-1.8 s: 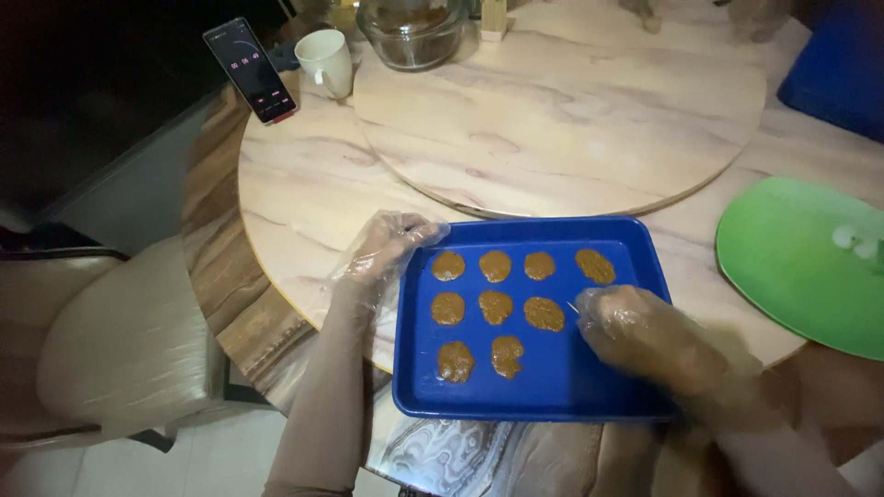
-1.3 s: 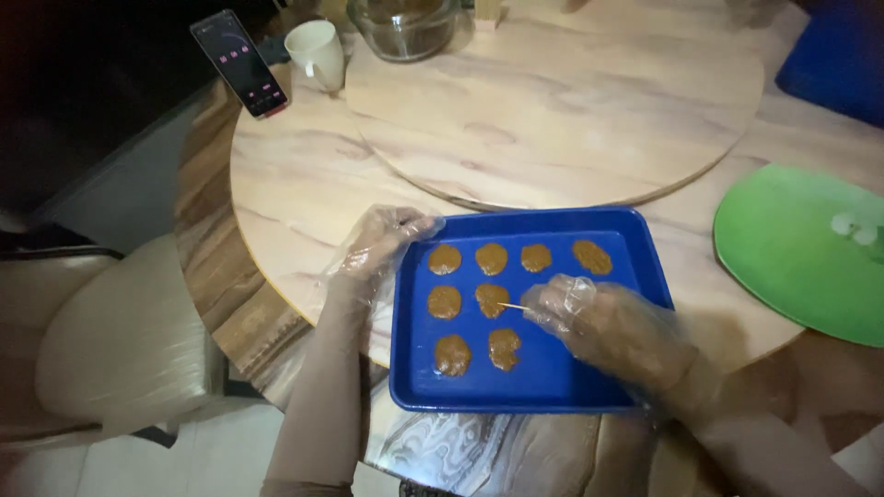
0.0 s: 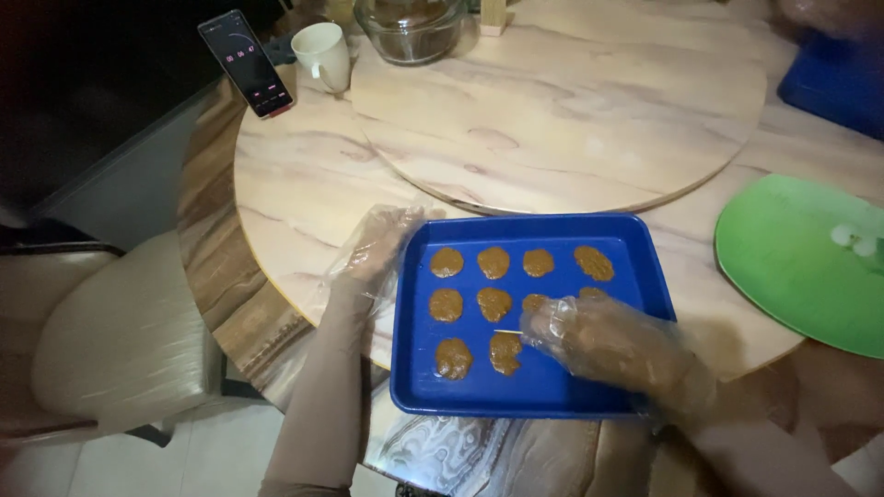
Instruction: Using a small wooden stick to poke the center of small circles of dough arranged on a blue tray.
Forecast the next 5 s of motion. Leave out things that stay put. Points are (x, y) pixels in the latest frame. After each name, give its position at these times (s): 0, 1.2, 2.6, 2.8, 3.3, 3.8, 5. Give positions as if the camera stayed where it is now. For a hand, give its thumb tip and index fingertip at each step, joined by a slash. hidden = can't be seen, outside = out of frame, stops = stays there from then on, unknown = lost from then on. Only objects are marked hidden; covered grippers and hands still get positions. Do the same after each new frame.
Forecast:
small wooden stick: (508, 331) (552, 287) (543, 294) (542, 296) (540, 294) (543, 310) (555, 309)
right hand: (538, 339)/(545, 345) (566, 305)/(573, 299) (563, 293)/(570, 292) (555, 298)/(570, 299) (558, 297)/(570, 298) (556, 303)/(569, 303) (566, 314)/(580, 321)

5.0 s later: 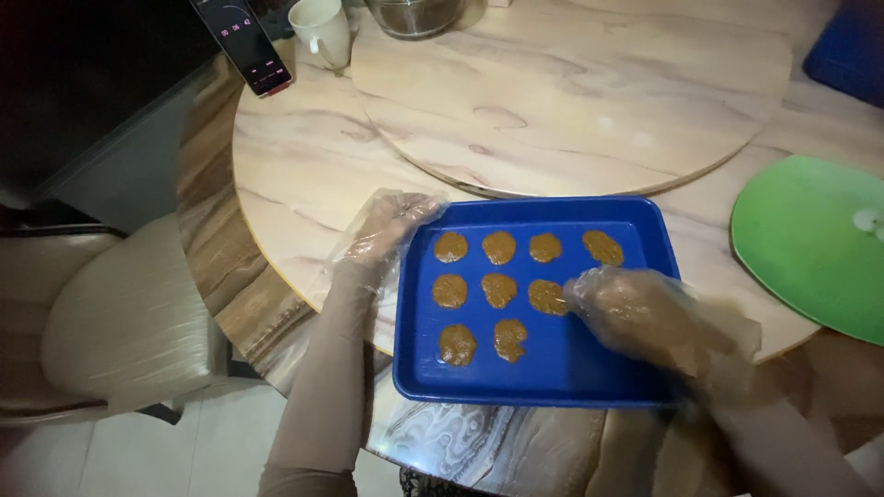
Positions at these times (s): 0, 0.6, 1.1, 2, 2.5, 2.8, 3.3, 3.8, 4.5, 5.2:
small wooden stick: (561, 294) (547, 276) (546, 286) (576, 254) (749, 160) (657, 211) (557, 267) (563, 268) (570, 269) (602, 219)
left hand: (442, 208)/(443, 212) (447, 208)/(449, 210) (442, 207)/(444, 222) (436, 204)/(443, 212) (452, 197)/(451, 229) (451, 197)/(450, 226) (453, 201)/(454, 210) (451, 202)/(454, 205) stops
right hand: (572, 299)/(586, 306) (559, 278)/(562, 269) (574, 296)/(582, 289) (595, 263)/(599, 272) (741, 178)/(741, 178) (758, 206)/(736, 203) (566, 271)/(572, 273) (616, 222)/(616, 222) (574, 270)/(581, 275) (611, 234)/(613, 228)

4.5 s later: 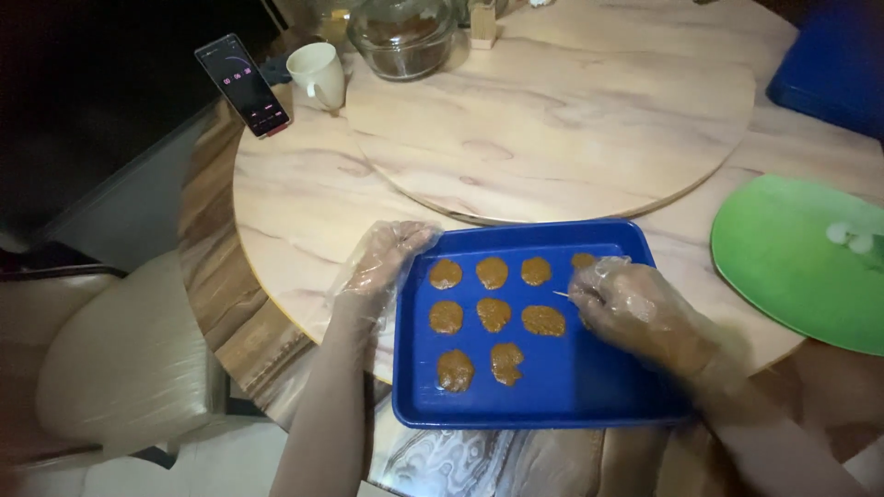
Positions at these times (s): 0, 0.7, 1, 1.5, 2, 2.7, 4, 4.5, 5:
small wooden stick: (562, 294) (587, 246) (555, 291) (561, 291) (562, 292) hidden (553, 289) (548, 302) (536, 307)
right hand: (565, 295)/(573, 300) (596, 260)/(599, 254) (579, 295)/(578, 283) (576, 302)/(593, 296) (572, 297)/(586, 288) (649, 226)/(645, 236) (559, 300)/(562, 292) (560, 307)/(562, 301) (550, 306)/(553, 303)

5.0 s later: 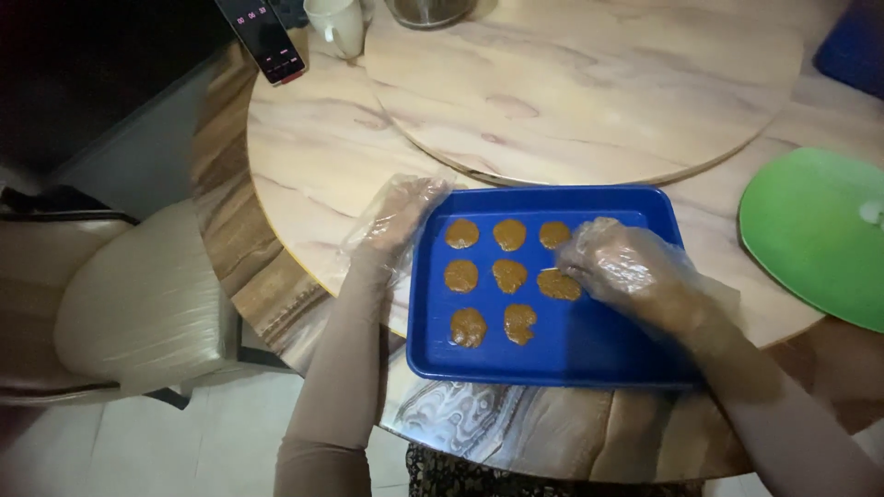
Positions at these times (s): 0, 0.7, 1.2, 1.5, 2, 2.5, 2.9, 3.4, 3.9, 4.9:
small wooden stick: (550, 269) (560, 286) (569, 287) (575, 305) (580, 301) (584, 279) (558, 266) (549, 282) (574, 285) (564, 266)
right hand: (564, 269)/(567, 266) (566, 281)/(586, 285) (581, 284)/(594, 292) (584, 284)/(577, 297) (594, 291)/(592, 301) (588, 285)/(597, 282) (572, 277)/(584, 273) (566, 281)/(574, 289) (586, 273)/(594, 276) (575, 266)/(586, 284)

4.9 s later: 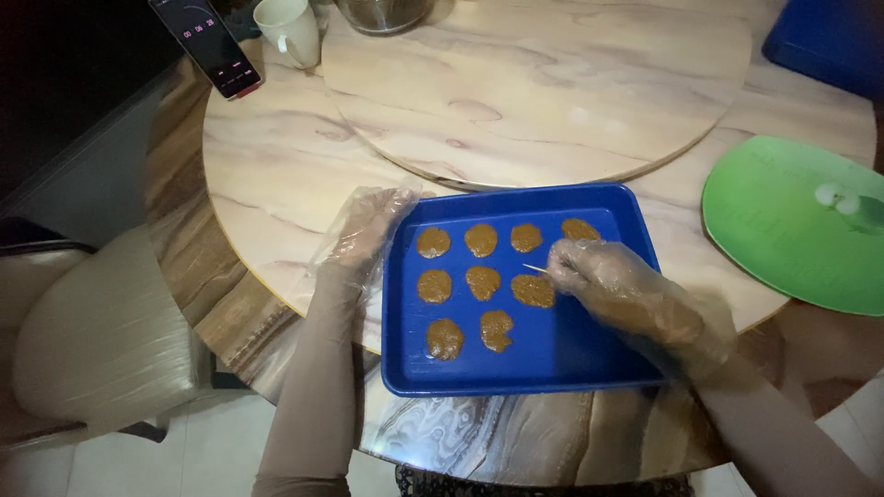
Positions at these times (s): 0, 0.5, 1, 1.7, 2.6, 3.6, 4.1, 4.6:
small wooden stick: (536, 268) (504, 306) (506, 300) (512, 299) (517, 310) (518, 304) (522, 280) (523, 278)
left hand: (433, 187)/(433, 213) (437, 187)/(435, 197) (431, 188)/(431, 207) (426, 192)/(424, 204) (431, 186)/(432, 207) (440, 183)/(436, 192) (434, 182)/(434, 195) (434, 182)/(435, 206)
right hand: (547, 268)/(560, 285) (526, 294)/(514, 287) (527, 291)/(515, 289) (533, 291)/(523, 291) (525, 303)/(535, 302) (544, 295)/(539, 301) (541, 277)/(542, 278) (544, 277)/(551, 275)

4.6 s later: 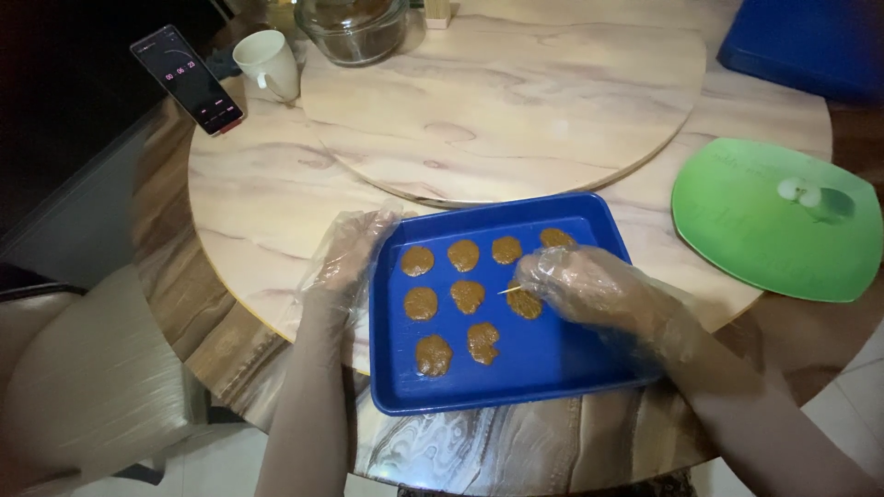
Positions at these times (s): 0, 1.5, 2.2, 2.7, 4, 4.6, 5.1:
small wooden stick: (508, 290) (504, 301) (534, 268) (535, 269) (534, 271) (553, 222) hidden
left hand: (413, 204)/(416, 226) (419, 204)/(419, 224) (417, 202)/(422, 202) (425, 203)/(423, 210) (428, 208)/(427, 217) stops
right hand: (529, 288)/(536, 286) (528, 293)/(528, 289) (548, 267)/(553, 268) (546, 277)/(560, 271) (534, 275)/(557, 283) (584, 228)/(563, 208) (651, 186)/(656, 165)

